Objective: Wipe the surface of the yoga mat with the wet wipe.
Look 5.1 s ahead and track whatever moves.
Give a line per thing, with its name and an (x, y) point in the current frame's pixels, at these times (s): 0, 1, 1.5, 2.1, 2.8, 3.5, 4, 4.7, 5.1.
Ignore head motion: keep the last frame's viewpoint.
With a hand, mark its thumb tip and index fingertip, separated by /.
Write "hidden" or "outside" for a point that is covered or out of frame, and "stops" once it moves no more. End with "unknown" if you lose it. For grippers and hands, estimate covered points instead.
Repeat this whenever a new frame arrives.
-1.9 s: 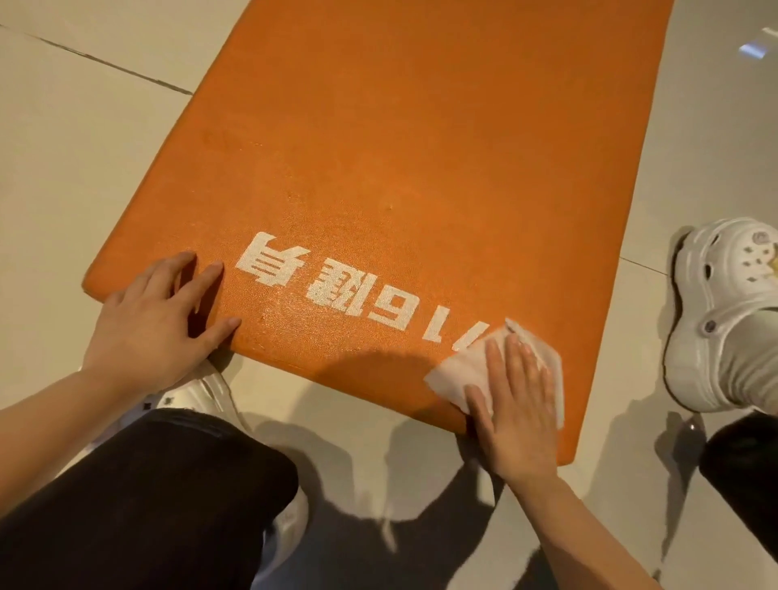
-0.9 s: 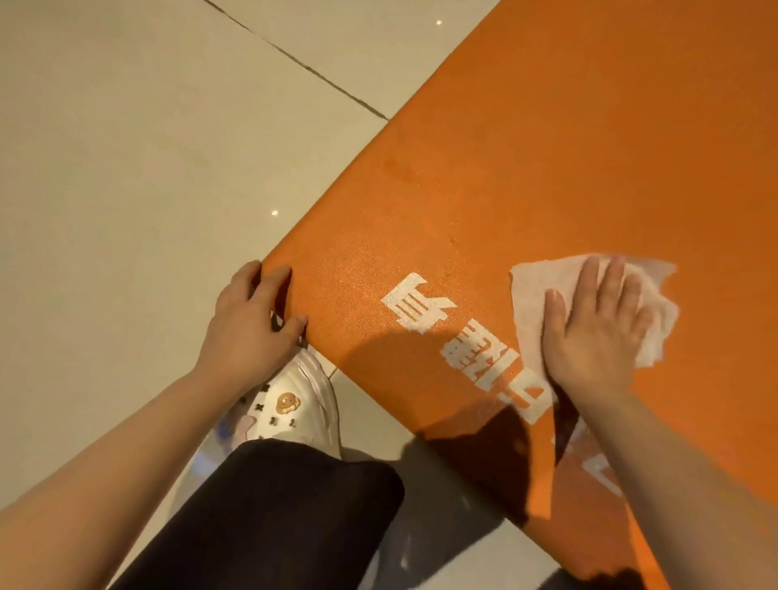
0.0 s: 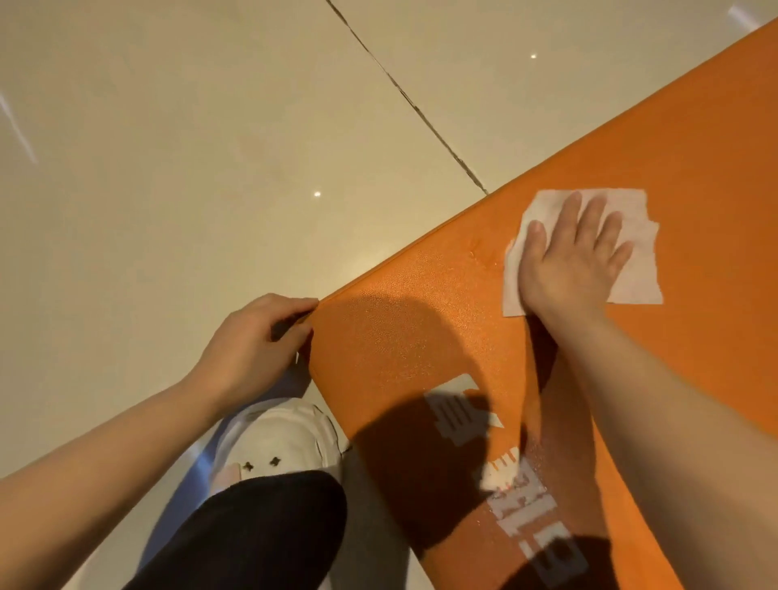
white wet wipe: (586, 248) (477, 255) (454, 385) (447, 294) (447, 283) (407, 329) (549, 313) (601, 351) (626, 363)
left hand: (308, 318)/(326, 299) (281, 342)/(297, 315) (279, 354)/(295, 319) (301, 342)/(314, 305) (339, 364)/(325, 309) (323, 384)/(304, 341) (341, 424)/(325, 378) (384, 461)/(381, 403) (414, 476)/(410, 406)
right hand: (538, 226)/(580, 198) (421, 248)/(459, 208) (395, 430)/(394, 375) (416, 284)/(427, 230) (418, 287)/(410, 233) (355, 375)/(354, 311) (513, 324)/(526, 272) (567, 376)/(568, 310) (571, 369)/(593, 318)

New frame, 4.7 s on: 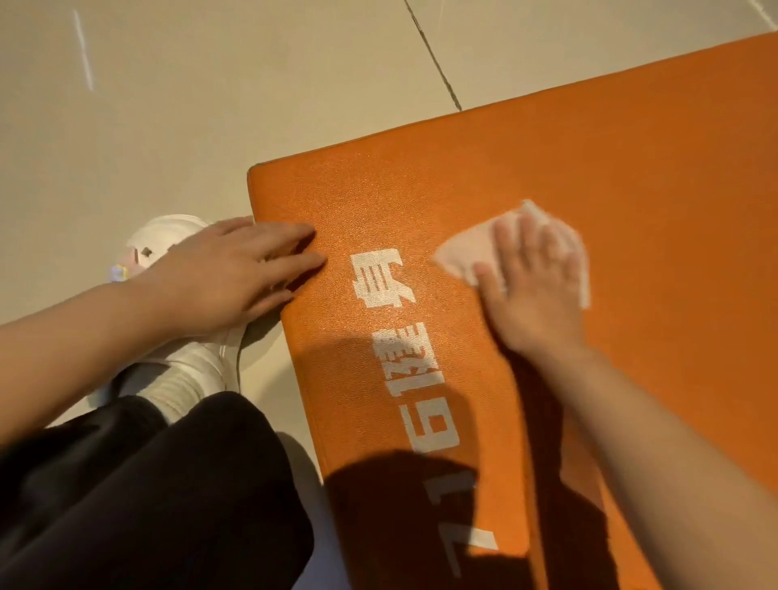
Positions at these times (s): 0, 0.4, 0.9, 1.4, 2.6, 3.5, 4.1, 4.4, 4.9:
white wet wipe: (520, 255) (542, 277) (564, 300) (448, 305) (388, 437) (367, 463) (676, 426) (452, 500) (644, 523)
left hand: (292, 290)/(309, 257) (315, 308)/(334, 265) (321, 308)/(331, 266) (321, 306)/(330, 265) (273, 374)/(292, 339) (329, 417)/(330, 360) (365, 445)/(358, 346) (366, 453)/(353, 357) outside/(405, 520)
right hand: (483, 266)/(503, 221) (491, 271)/(523, 232) (522, 313)/(549, 263) (407, 326)/(418, 267) (324, 485)/(334, 423) (316, 522)/(317, 452) (632, 414)/(669, 375) (401, 538)/(423, 466) (605, 533)/(623, 467)

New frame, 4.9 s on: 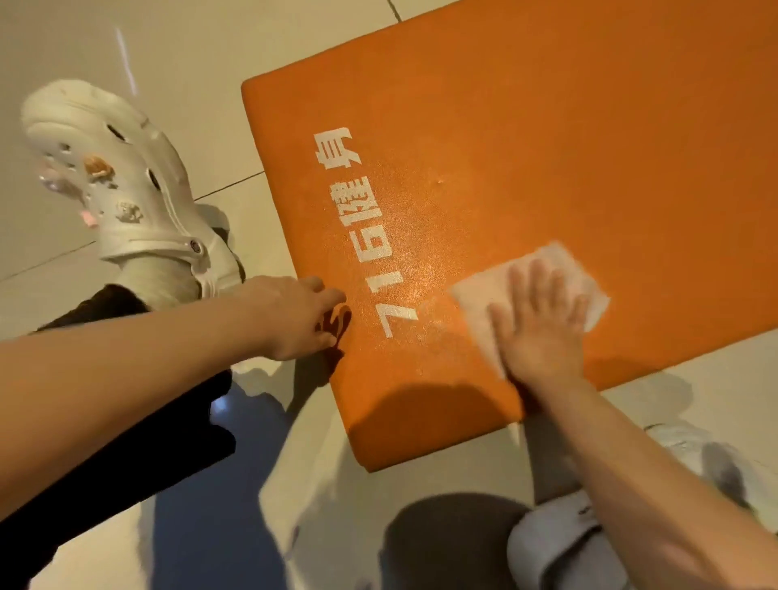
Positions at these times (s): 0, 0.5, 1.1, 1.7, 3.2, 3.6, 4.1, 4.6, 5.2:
white wet wipe: (530, 302) (397, 365) (568, 351) (412, 429) (544, 327) (538, 274) (594, 329) (639, 473) outside
left hand: (343, 331)/(348, 282) (342, 434)/(334, 416) (338, 442)/(359, 452) (345, 445)/(362, 451) (394, 431)/(353, 420) (454, 403)/(369, 357) (452, 403)/(366, 356) (621, 465)/(603, 436) outside
right hand: (498, 307)/(521, 270) (355, 410)/(363, 363) (525, 358)/(545, 320) (407, 493)/(374, 462) (498, 366)/(498, 331) (503, 287)/(508, 238) (562, 325)/(566, 288) (669, 452)/(604, 438) outside

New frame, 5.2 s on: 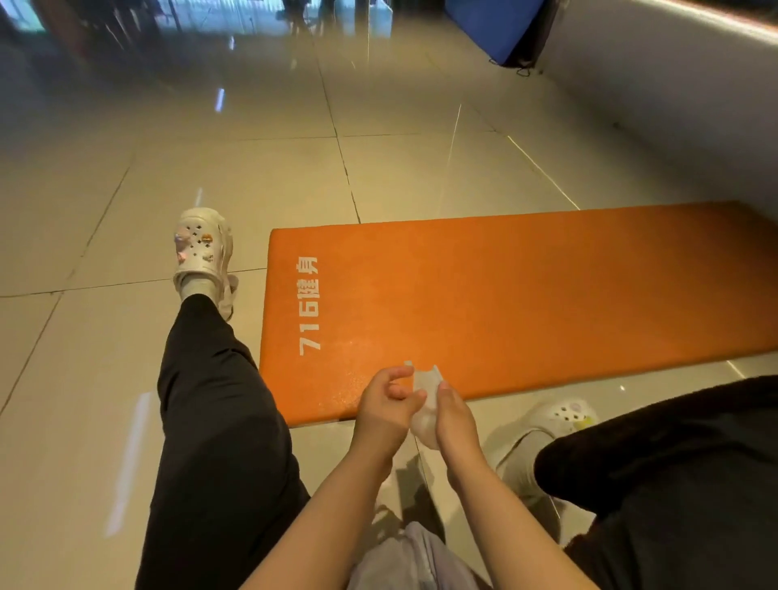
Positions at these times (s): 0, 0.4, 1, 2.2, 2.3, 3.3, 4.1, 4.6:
white wet wipe: (425, 401) (435, 387) (429, 337) (351, 320) (394, 308) (450, 359) (321, 395) (473, 380)
left hand: (424, 396)/(418, 374) (450, 377)/(437, 346) (387, 321)/(395, 327) (370, 379)/(315, 360) (372, 374)/(315, 359) (324, 420)/(314, 415) (315, 428)/(315, 422) (408, 434)/(391, 396)
right hand: (442, 381)/(428, 383) (440, 375)/(422, 371) (422, 328)/(431, 313) (340, 326)/(339, 306) (382, 309)/(387, 293) (433, 354)/(450, 340) (313, 407)/(306, 390) (460, 386)/(467, 363)

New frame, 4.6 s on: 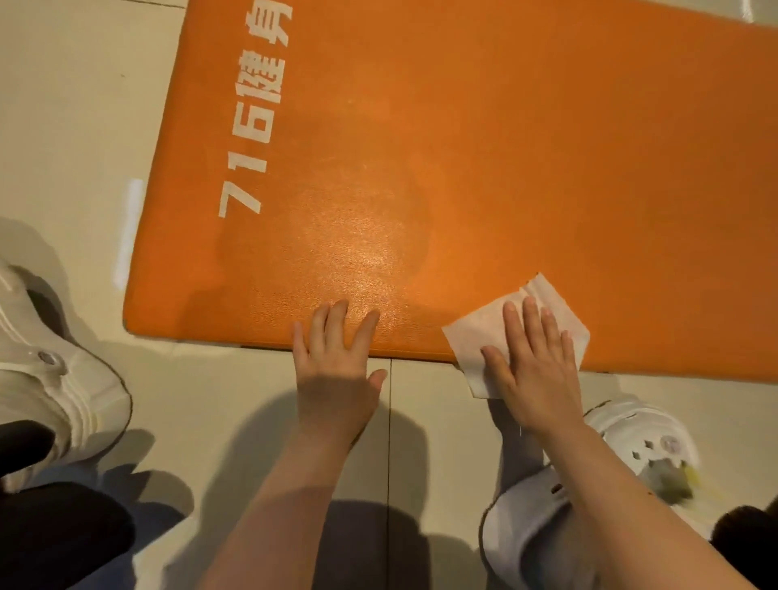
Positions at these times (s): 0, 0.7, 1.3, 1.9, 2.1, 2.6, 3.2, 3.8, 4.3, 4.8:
orange yoga mat: (523, 176) (675, 144) outside hidden hidden hidden hidden (398, 113) (445, 175) (445, 175)
white wet wipe: (515, 341) (594, 281) hidden hidden hidden hidden hidden outside (445, 163) (382, 279)
left hand: (378, 391)/(364, 325) (416, 286)/(450, 255) unknown
right hand: (488, 347)/(512, 302) (633, 356)/(635, 293) unknown

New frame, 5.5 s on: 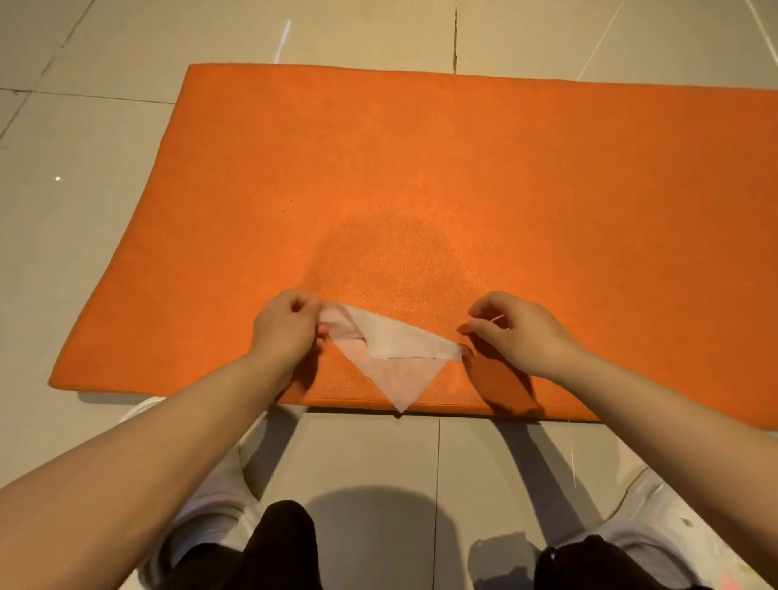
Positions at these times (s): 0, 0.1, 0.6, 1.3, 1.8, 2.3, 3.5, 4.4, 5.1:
orange yoga mat: (498, 231) (498, 231) (513, 229) (630, 229) (642, 268) (525, 235) stops
white wet wipe: (391, 350) (391, 350) (384, 339) (508, 311) (512, 381) (510, 384) (408, 367) (320, 349) (104, 485)
left hand: (312, 300)/(321, 308) (287, 294)/(290, 294) (376, 422)/(383, 358) (476, 368)/(527, 322) (474, 417)/(488, 392) (464, 361)/(471, 360) (375, 414)/(385, 377) (308, 375)/(311, 344) (277, 359)/(248, 374)
right hand: (466, 323)/(468, 320) (479, 358)/(482, 335) (538, 413)/(523, 361) outside (677, 426)/(674, 391) (566, 383)/(551, 380) (454, 412)/(446, 391) (467, 424)/(447, 394) unknown

